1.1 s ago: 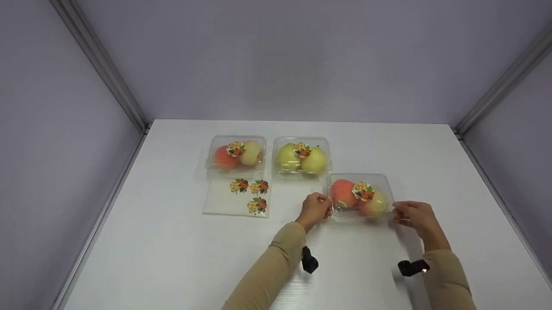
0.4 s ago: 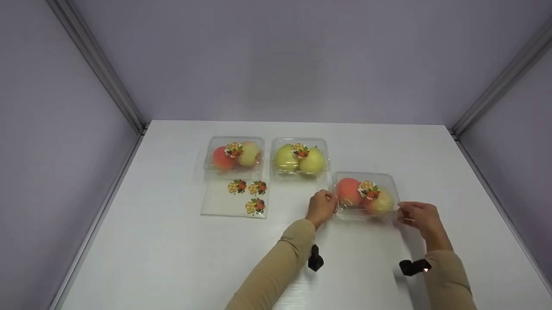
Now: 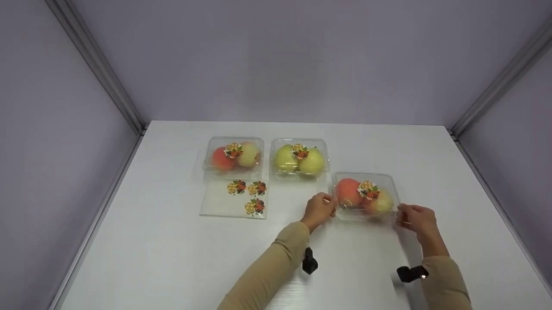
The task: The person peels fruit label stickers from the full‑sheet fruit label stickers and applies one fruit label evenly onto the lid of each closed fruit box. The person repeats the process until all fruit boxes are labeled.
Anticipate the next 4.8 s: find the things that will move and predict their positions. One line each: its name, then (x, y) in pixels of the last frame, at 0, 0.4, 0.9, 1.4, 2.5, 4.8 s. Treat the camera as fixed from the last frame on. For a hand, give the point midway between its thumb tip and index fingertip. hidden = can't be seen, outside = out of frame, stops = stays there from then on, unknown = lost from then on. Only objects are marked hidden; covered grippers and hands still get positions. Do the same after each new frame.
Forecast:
clear plastic box of peaches: (365, 195) (365, 196) (367, 190) (367, 188) (368, 188) (365, 172)
left hand: (336, 199) (340, 207) (342, 203) (343, 201) (330, 223) (312, 228)
right hand: (396, 206) (397, 209) (397, 202) (398, 200) (371, 203) (367, 185)

